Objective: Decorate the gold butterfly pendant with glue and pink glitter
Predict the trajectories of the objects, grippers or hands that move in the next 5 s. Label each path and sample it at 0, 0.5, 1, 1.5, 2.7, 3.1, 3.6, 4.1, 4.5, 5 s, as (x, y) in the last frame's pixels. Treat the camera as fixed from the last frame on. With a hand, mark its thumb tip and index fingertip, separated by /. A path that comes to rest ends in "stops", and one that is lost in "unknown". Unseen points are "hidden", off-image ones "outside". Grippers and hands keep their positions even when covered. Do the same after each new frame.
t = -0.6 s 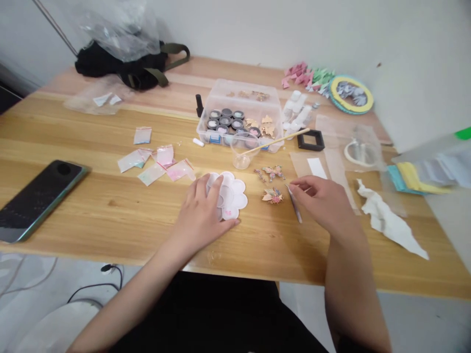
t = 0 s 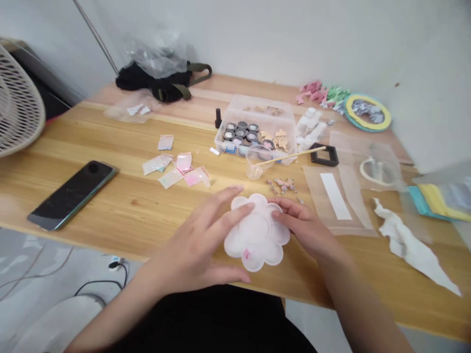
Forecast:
white flower-shaped palette: (256, 231) (264, 216) (304, 192) (342, 181) (296, 192) (295, 190) (292, 190) (284, 191) (282, 193) (281, 194)
small bag of pink glitter: (197, 176) (196, 178) (195, 179) (176, 195) (254, 229) (255, 231) (255, 234) (251, 230) (251, 225) (251, 215)
left hand: (243, 262)/(251, 203) (200, 174)/(199, 172) (196, 174)/(193, 172) (174, 200)/(176, 195) (265, 228)/(258, 233) (261, 223)/(261, 234) (265, 227)/(260, 235) (266, 223)/(258, 234) (265, 219)/(258, 232) (262, 207)/(254, 222)
right hand: (268, 209)/(261, 205) (280, 198)/(273, 192) (323, 185)/(320, 179) (369, 182)/(369, 180) (318, 185)/(326, 178) (320, 185)/(324, 177) (318, 186)/(322, 175) (307, 192)/(314, 173) (306, 204)/(316, 183) (314, 207)/(339, 193)

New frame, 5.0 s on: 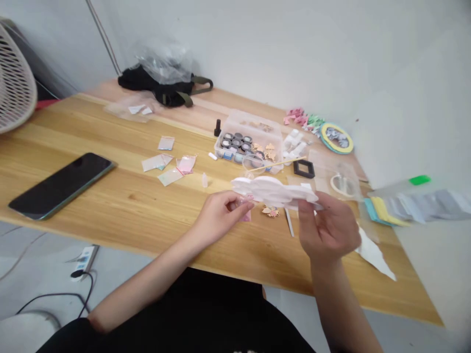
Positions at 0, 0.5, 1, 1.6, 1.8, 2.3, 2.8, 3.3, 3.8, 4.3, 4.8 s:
white flower-shaped palette: (274, 190) (280, 183) (271, 184) (257, 165) (256, 166) (263, 169) (276, 170) (236, 214) (230, 215) stops
small bag of pink glitter: (246, 211) (244, 200) (236, 200) (227, 197) (230, 197) (231, 198) (226, 197) (198, 200) (216, 212) (227, 211) (235, 211)
left hand: (256, 204)/(248, 218) (258, 186)/(248, 202) (250, 183)/(239, 200) (239, 180)/(227, 198) (241, 180)/(231, 198) (239, 182)/(232, 200) (235, 188)/(228, 201) (203, 191)/(202, 198) (227, 207)/(222, 216) (237, 215)/(231, 217) (237, 216)/(233, 224)
right hand: (296, 203)/(312, 187) (311, 206)/(319, 201) (311, 207)/(321, 219) (295, 184)/(298, 165) (288, 184)/(290, 166) (283, 179)/(288, 167) (292, 176)/(297, 172) (249, 203)/(243, 201) (228, 209)/(225, 206) (236, 205)/(235, 210) (239, 204)/(237, 207)

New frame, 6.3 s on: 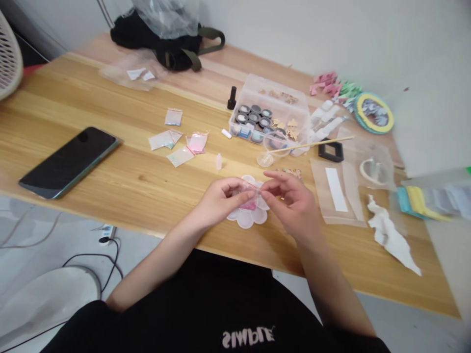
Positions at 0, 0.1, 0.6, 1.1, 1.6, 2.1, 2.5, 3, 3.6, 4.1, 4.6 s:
left hand: (260, 194)/(255, 196) (263, 208)/(257, 196) (254, 193)/(251, 177) (256, 191)/(255, 192) (258, 193)/(256, 198) (246, 201)/(249, 189) (242, 204)/(244, 187) (244, 201)/(245, 186) (248, 202)/(251, 186) (247, 203)/(255, 188) (248, 197)/(250, 183)
right hand: (262, 192)/(263, 175) (265, 190)/(267, 173) (270, 189)/(272, 171) (262, 195)/(264, 175) (263, 196)/(261, 177) (251, 200)/(245, 182) (252, 203)/(249, 182) (254, 203)/(250, 179) (253, 202)/(251, 177) (254, 204)/(254, 177) (255, 202)/(260, 171)

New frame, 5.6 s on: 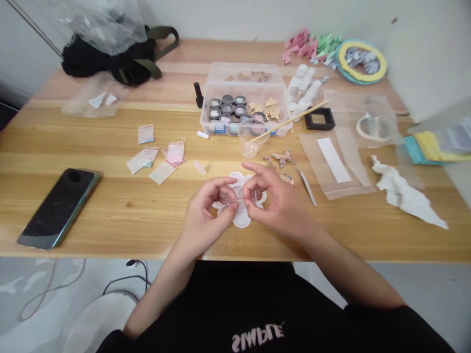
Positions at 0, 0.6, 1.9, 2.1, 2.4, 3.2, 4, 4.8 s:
small bag of pink glitter: (238, 198) (240, 198) (241, 196) (240, 196) (241, 196) (239, 196) (240, 194) (241, 188)
left hand: (240, 203)/(236, 183) (240, 200)/(240, 180) (237, 199)/(238, 177) (237, 199)/(236, 176) (236, 198)/(235, 177) (231, 195)/(227, 175) (230, 195)/(224, 176) (237, 198)/(228, 181)
right hand: (246, 200)/(238, 168) (246, 199)/(239, 166) (250, 197)/(241, 164) (248, 197)/(240, 164) (250, 196)/(244, 163) (257, 189)/(250, 155) (255, 195)/(248, 157) (253, 187)/(252, 159)

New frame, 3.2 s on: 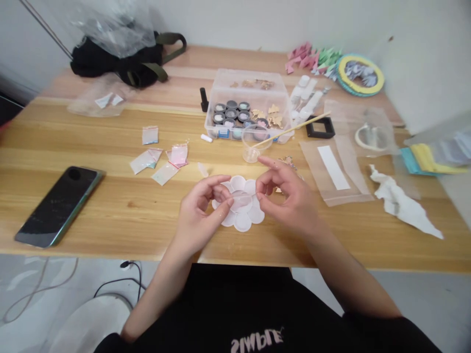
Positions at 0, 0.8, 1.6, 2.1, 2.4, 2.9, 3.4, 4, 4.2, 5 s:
small bag of pink glitter: (242, 200) (243, 197) (245, 192) (249, 202) (249, 199) (194, 192) (130, 146) stops
left hand: (234, 199)/(231, 179) (233, 198)/(228, 180) (240, 202)/(231, 185) (247, 207)/(240, 202) (246, 207)/(239, 199) (188, 193)/(185, 198) (130, 144)/(125, 142) (95, 125)/(115, 137) (18, 154)/(136, 141) (119, 188)/(215, 164)
right hand: (260, 194)/(255, 161) (257, 200)/(252, 163) (256, 191)/(255, 164) (251, 190)/(254, 166) (252, 193)/(256, 165) (255, 186)/(253, 169) (251, 188)/(247, 173) (249, 191)/(243, 178) (244, 197)/(238, 186) (242, 210)/(235, 175)

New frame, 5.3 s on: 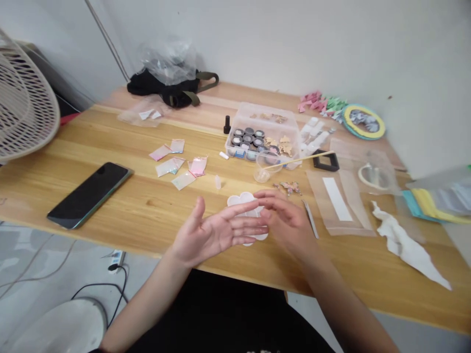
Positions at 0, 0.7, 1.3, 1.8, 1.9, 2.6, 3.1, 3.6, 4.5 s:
left hand: (202, 191)/(261, 206) (207, 194)/(257, 207) (215, 202)/(263, 209) (226, 221)/(260, 207) (224, 217)/(259, 205) (257, 250)/(262, 208) (222, 205)/(270, 209) (220, 196)/(268, 212) (230, 200)/(270, 211)
right hand: (260, 208)/(253, 206) (282, 192)/(274, 190) (260, 208)/(259, 212) (266, 207)/(265, 215) (267, 206)/(264, 212) (268, 208)/(266, 211) (274, 204)/(273, 213) (266, 208)/(268, 213) (268, 214)/(267, 213)

